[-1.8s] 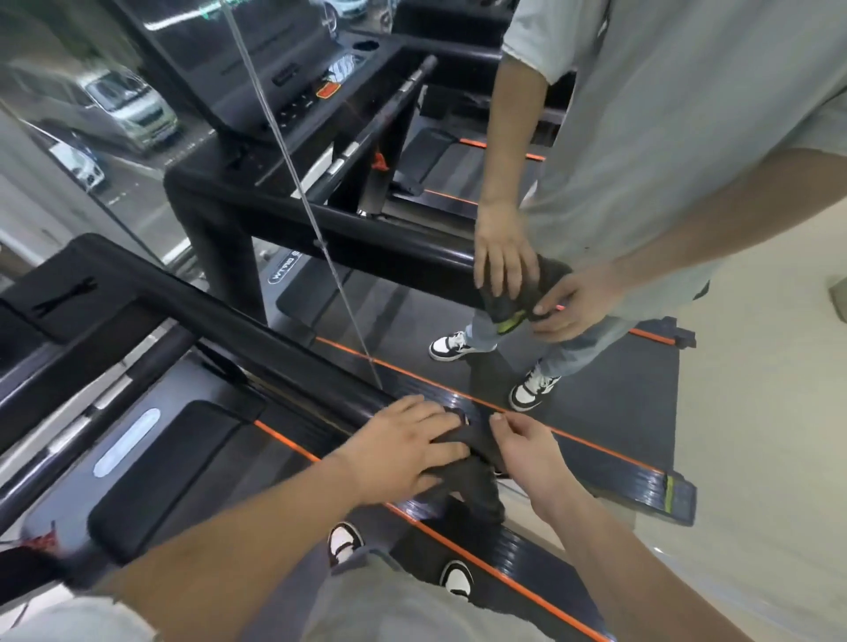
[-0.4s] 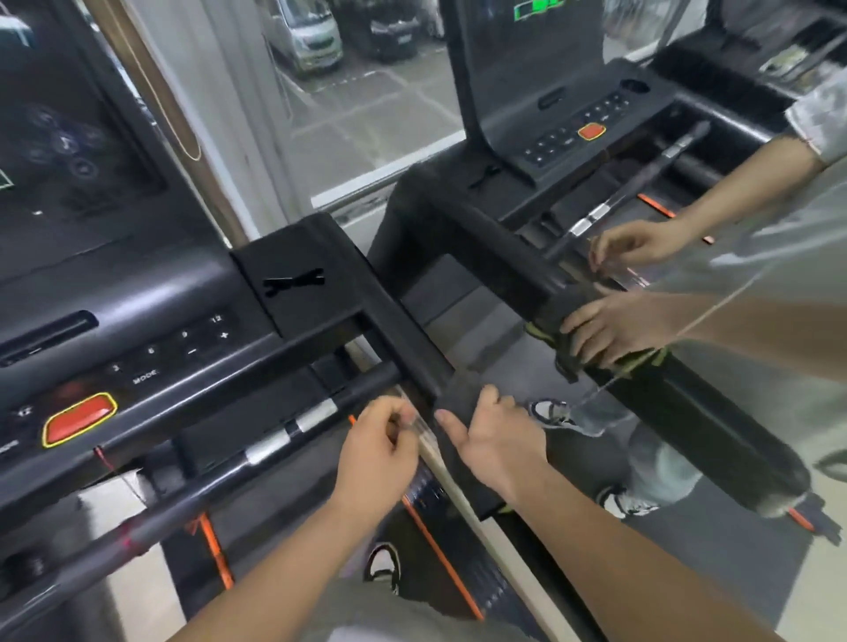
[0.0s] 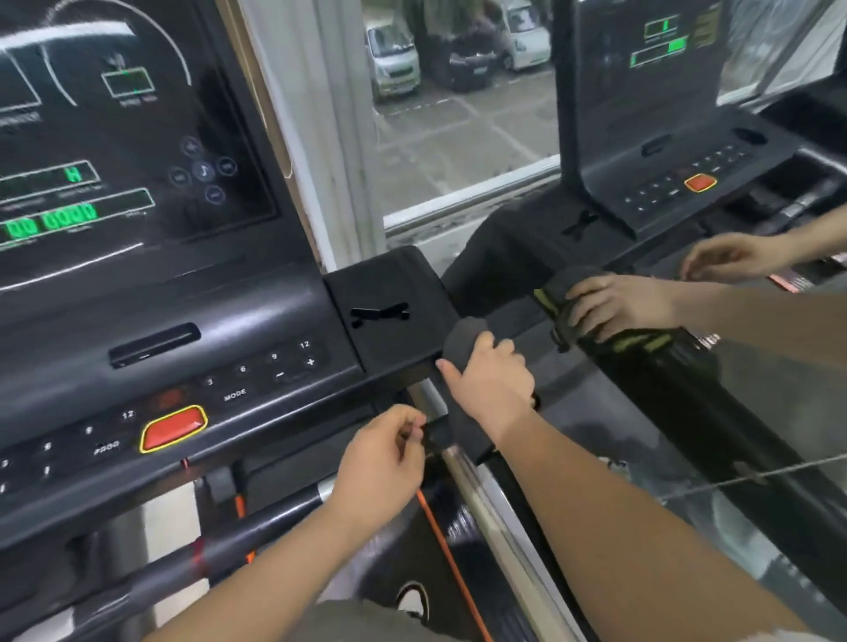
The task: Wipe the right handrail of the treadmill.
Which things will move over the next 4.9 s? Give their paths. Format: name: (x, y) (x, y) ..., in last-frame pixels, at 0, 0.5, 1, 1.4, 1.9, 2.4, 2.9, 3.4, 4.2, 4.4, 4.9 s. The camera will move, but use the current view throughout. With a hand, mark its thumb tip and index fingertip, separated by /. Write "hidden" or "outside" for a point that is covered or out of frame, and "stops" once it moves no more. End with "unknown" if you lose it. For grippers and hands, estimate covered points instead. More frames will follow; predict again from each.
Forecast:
dark gray rag with yellow-green underside: (467, 377) (497, 414) (451, 343) (404, 432) (421, 445) (416, 489) (432, 412) (511, 415) (609, 529) outside outside
left hand: (414, 435)/(426, 429) (392, 448)/(409, 437) (342, 470)/(359, 459) (354, 477)/(368, 476) (346, 488)/(357, 489) (442, 512)/(435, 469) (422, 376)/(410, 346) (521, 474)/(529, 434) (649, 586)/(613, 546) outside outside
right hand: (442, 360)/(491, 339) (483, 428)/(526, 405) (443, 381)/(458, 358) (402, 454)/(417, 424) (403, 417)/(411, 422) (418, 437)/(407, 447) (510, 493)/(544, 467) (523, 500)/(545, 482) outside outside outside

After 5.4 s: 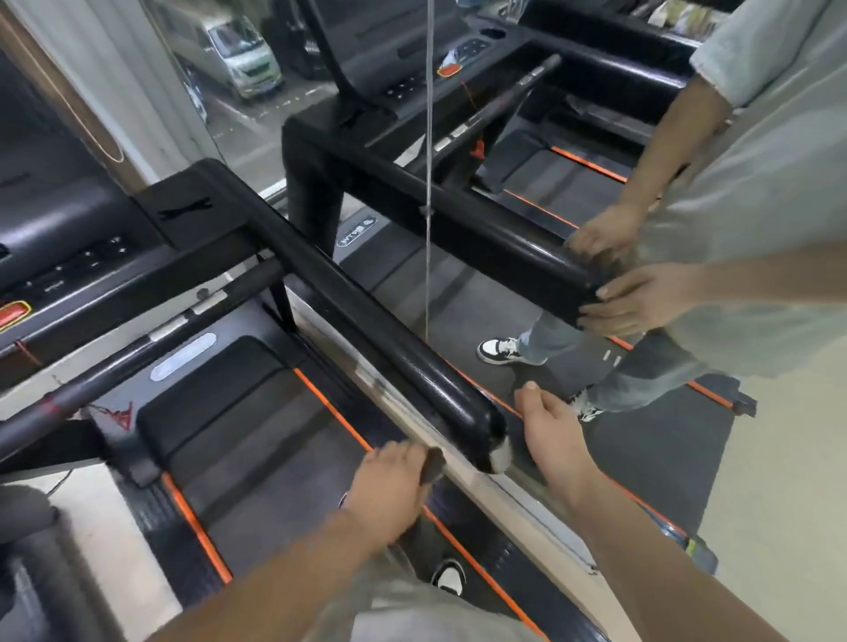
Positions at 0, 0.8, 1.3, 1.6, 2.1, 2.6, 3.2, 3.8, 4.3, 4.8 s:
dark gray rag with yellow-green underside: (431, 466) (534, 492) (407, 318) (473, 394) (396, 479) (158, 491) (21, 519) outside outside outside
left hand: (433, 478)/(422, 462) (474, 436)/(468, 441) (429, 327)/(414, 304) (492, 410)/(473, 393) (382, 412)/(395, 428) (85, 452)/(161, 430) outside outside outside outside
right hand: (531, 383)/(520, 409) (556, 398)/(546, 423) (542, 402)/(546, 439) (561, 409)/(553, 430) (448, 387)/(437, 405) (144, 430)/(151, 435) (47, 482)/(39, 481) outside outside outside

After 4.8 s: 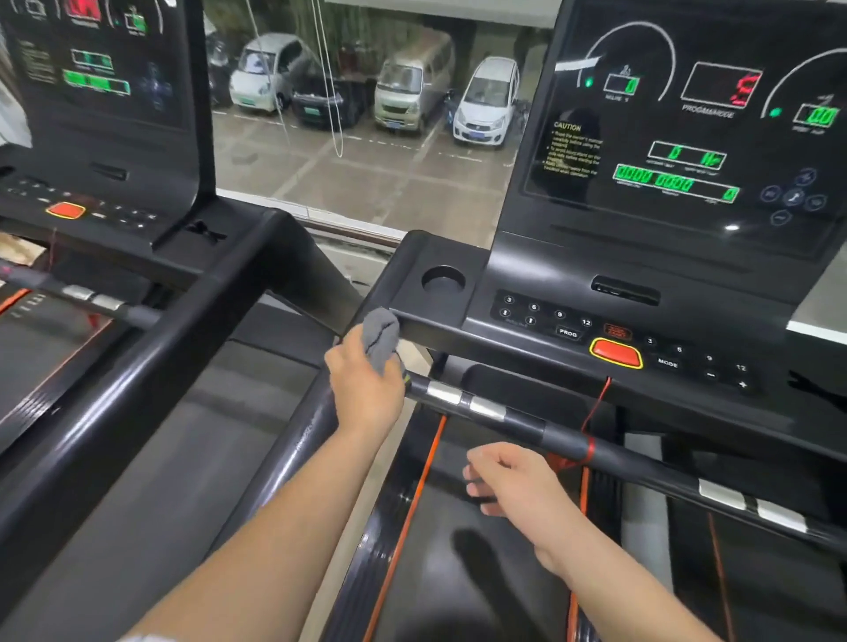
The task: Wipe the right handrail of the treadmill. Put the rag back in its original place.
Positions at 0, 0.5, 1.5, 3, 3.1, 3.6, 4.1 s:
dark gray rag with yellow-green underside: (381, 339) (579, 423) (556, 641) hidden hidden hidden hidden
left hand: (392, 358)/(364, 330) (576, 447)/(572, 420) (550, 639)/(534, 605) unknown
right hand: (476, 456)/(466, 472) (615, 481)/(601, 484) outside/(589, 617) unknown

